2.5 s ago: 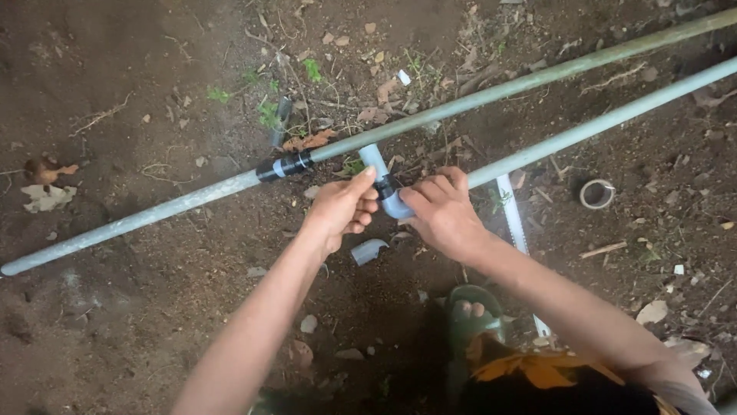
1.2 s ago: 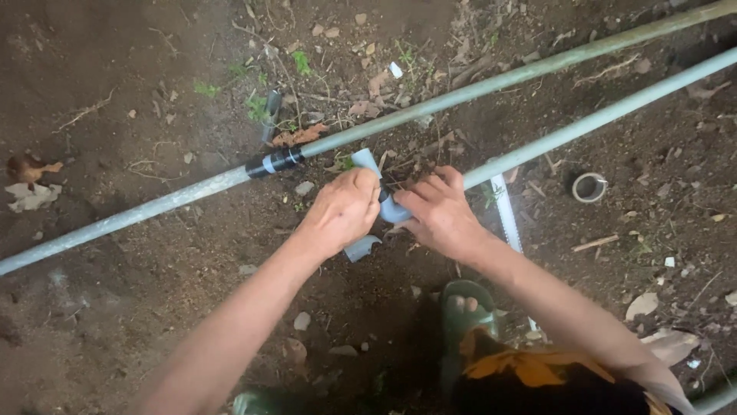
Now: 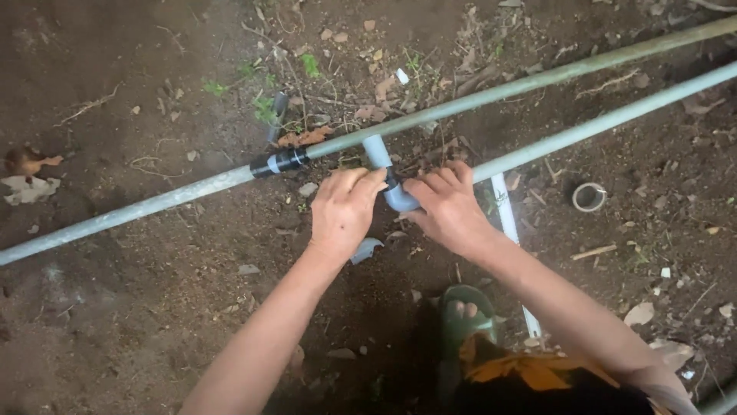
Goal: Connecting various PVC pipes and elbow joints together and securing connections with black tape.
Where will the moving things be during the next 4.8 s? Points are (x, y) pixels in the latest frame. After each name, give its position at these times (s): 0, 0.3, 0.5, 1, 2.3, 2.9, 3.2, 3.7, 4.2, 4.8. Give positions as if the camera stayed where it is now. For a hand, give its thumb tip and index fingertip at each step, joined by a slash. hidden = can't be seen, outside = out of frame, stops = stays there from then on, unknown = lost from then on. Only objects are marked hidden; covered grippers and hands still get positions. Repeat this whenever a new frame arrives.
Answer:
hacksaw blade: (512, 236) (512, 236) (512, 236) (512, 236) (513, 242) (517, 238) (575, 243) (441, 188) (434, 184) (427, 176)
right hand: (407, 216)/(407, 188) (404, 212)/(407, 186) (409, 215)/(408, 188) (407, 216)/(408, 189) (500, 262)/(526, 253) (507, 260)/(528, 253) (549, 276)/(556, 274) (477, 222)/(477, 205) (471, 205)/(462, 190) (467, 198)/(454, 185)

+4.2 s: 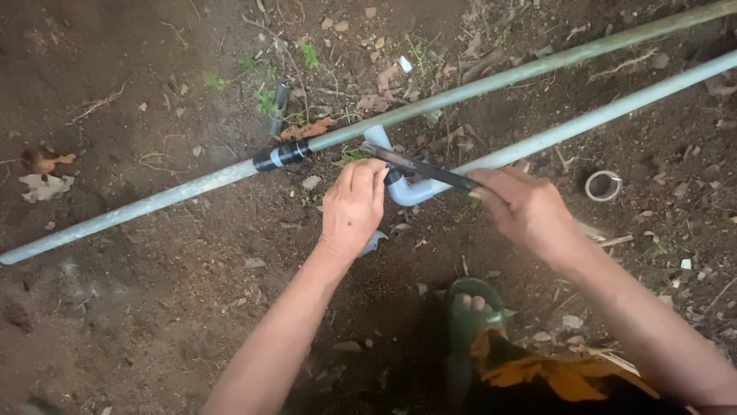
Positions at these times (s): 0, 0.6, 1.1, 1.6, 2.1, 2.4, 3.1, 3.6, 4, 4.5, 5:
blue-grey PVC elbow with short pipe stub: (393, 178) (392, 178) (389, 177) (388, 178) (380, 175) (377, 170) (382, 173) (387, 174) (397, 191) (390, 201) (387, 193)
long light-blue PVC pipe: (593, 119) (589, 121) (582, 119) (579, 119) (578, 116) (575, 117) (587, 119) (592, 118) (604, 115) (624, 109) (641, 97)
hacksaw blade: (428, 171) (419, 165) (421, 171) (429, 179) (419, 175) (464, 207) (482, 226) (494, 239) stops
strip of black tape: (393, 175) (389, 172) (387, 173) (387, 173) (378, 171) (376, 168) (382, 175) (387, 175) hidden hidden hidden
left hand: (385, 171)/(380, 166) (379, 168)/(375, 165) (377, 170)/(375, 165) (376, 169)/(373, 164) (365, 167)/(363, 161) (365, 168)/(363, 164) (374, 171)/(370, 168) (364, 143)/(389, 134) (371, 128)/(388, 144) (392, 141)/(389, 161) (380, 134)/(387, 151)
right hand: (474, 194)/(465, 179) (470, 188)/(456, 174) (464, 201)/(458, 184) (472, 213)/(466, 196) (460, 205)/(453, 192) (500, 240)/(500, 230) (415, 208)/(418, 173) (432, 199)/(423, 186) (420, 184)/(425, 180) (413, 191)/(419, 191) (429, 201)/(432, 190)

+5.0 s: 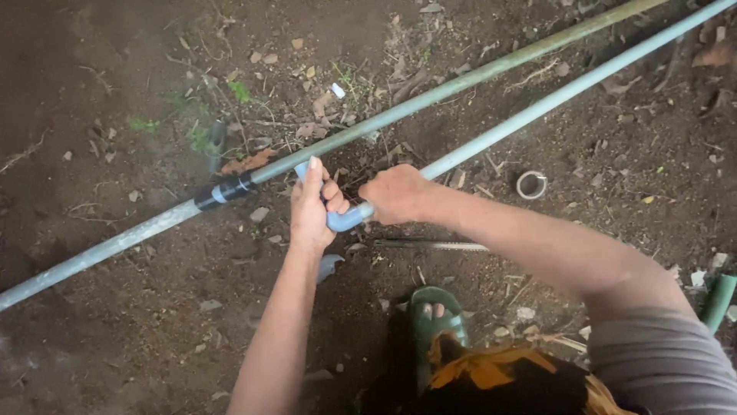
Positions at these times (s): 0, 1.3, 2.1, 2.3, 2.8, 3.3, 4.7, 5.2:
blue-grey PVC elbow with short pipe stub: (334, 217) (344, 222) (345, 219) (340, 212) (315, 188) (328, 213) (262, 230) (173, 257)
long light-blue PVC pipe: (547, 104) (528, 122) (538, 116) (550, 106) (551, 103) (543, 106) (498, 120) (396, 195)
strip of black tape: hidden hidden hidden hidden hidden hidden (256, 225) (170, 257)
left hand: (319, 161)/(328, 176) (341, 219)/(337, 214) (330, 189)/(332, 195) (328, 177)/(331, 188) (328, 171)/(318, 161) (327, 172)/(324, 186) (225, 184)/(251, 186) (91, 228)/(152, 193)
right hand: (378, 218)/(380, 206) (379, 212)/(384, 205) (379, 211)/(381, 203) (381, 213)/(380, 200) (378, 214)/(378, 200) (376, 213)/(379, 204) (357, 220)/(353, 187) (289, 278)/(280, 244)

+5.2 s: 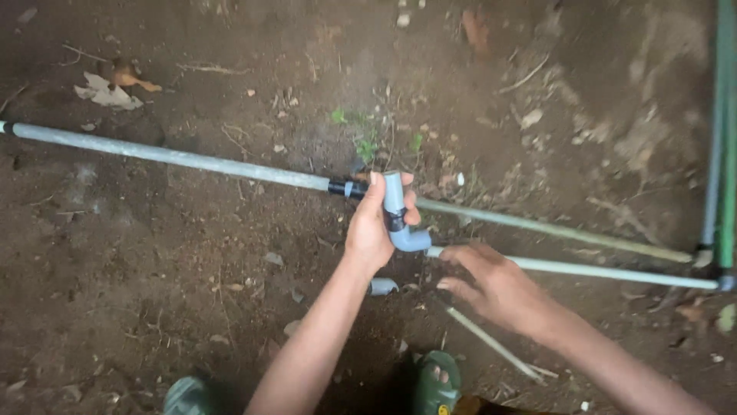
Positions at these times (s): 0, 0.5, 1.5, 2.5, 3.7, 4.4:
blue-grey PVC elbow with short pipe stub: (397, 221) (356, 204) (346, 198) (359, 209) (411, 210) (398, 210)
strip of black tape: (395, 220) (357, 214) (351, 211) (372, 219) (425, 210) (441, 198)
left hand: (375, 175)/(414, 179) (326, 170)/(353, 155) (331, 179)/(352, 154) (339, 181)/(366, 161) (433, 221)/(430, 180) (418, 224)/(429, 188)
right hand: (441, 281)/(442, 256) (385, 267)/(400, 216) (397, 223)/(409, 187) (421, 223)/(429, 202) (450, 210)/(460, 201) (482, 189)/(497, 182)

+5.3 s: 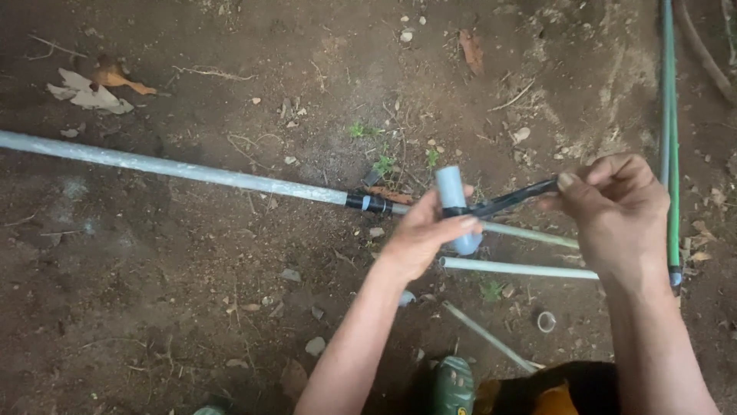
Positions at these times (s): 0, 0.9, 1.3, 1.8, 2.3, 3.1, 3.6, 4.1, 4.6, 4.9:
blue-grey PVC elbow with short pipe stub: (456, 211) (462, 218) (448, 213) (450, 218) (438, 217) (429, 205) (422, 196) (411, 198) (414, 203) (407, 202)
strip of black tape: (512, 198) (533, 196) (525, 196) (534, 194) (532, 196) (529, 189) (528, 183) stops
left hand: (473, 225)/(477, 192) (465, 227)/(479, 193) (469, 218)/(463, 195) (470, 220)/(474, 192) (453, 231)/(454, 202) (443, 217)/(436, 177) (432, 201)/(428, 180) (401, 187)/(426, 173) (418, 185)/(428, 178) (413, 183)/(420, 179)
right hand: (564, 184)/(591, 179) (595, 175)/(630, 173) (589, 184)/(621, 182) (608, 174)/(645, 175) (613, 172)/(648, 174) (617, 169)/(649, 173) (617, 167)/(652, 171) (632, 165)/(670, 167) (622, 172)/(659, 171) (628, 169)/(665, 169)

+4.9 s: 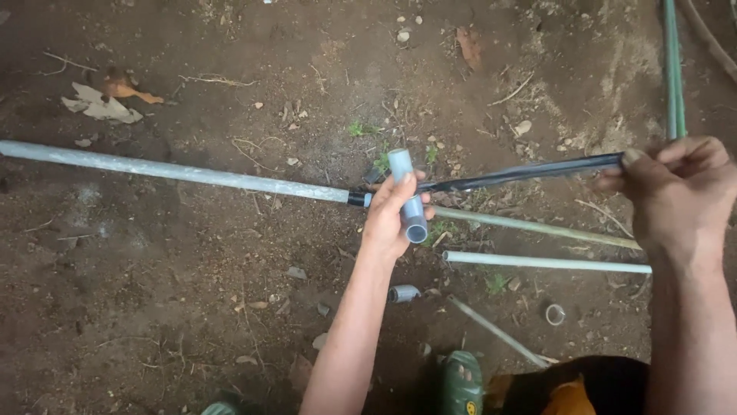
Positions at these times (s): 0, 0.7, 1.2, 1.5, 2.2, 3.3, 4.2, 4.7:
blue-grey PVC elbow with short pipe stub: (409, 198) (419, 203) (401, 203) (394, 201) (383, 188) (433, 216) (435, 215) (415, 210)
strip of black tape: (524, 172) (541, 176) (533, 178) (534, 176) (519, 176) (450, 239) (453, 235) (448, 244)
left hand: (413, 179)/(420, 175) (416, 184)/(429, 168) (420, 200)/(417, 180) (403, 204)/(400, 175) (402, 191)/(390, 164) (444, 232)/(450, 191) (447, 229)/(452, 183) (432, 205)/(440, 182)
right hand: (627, 156)/(664, 154) (662, 157)/(692, 154) (652, 155)/(676, 154) (661, 155)/(695, 156) (641, 164)/(643, 156) (470, 241)/(444, 221) (473, 243)/(451, 240) (465, 247)/(443, 248)

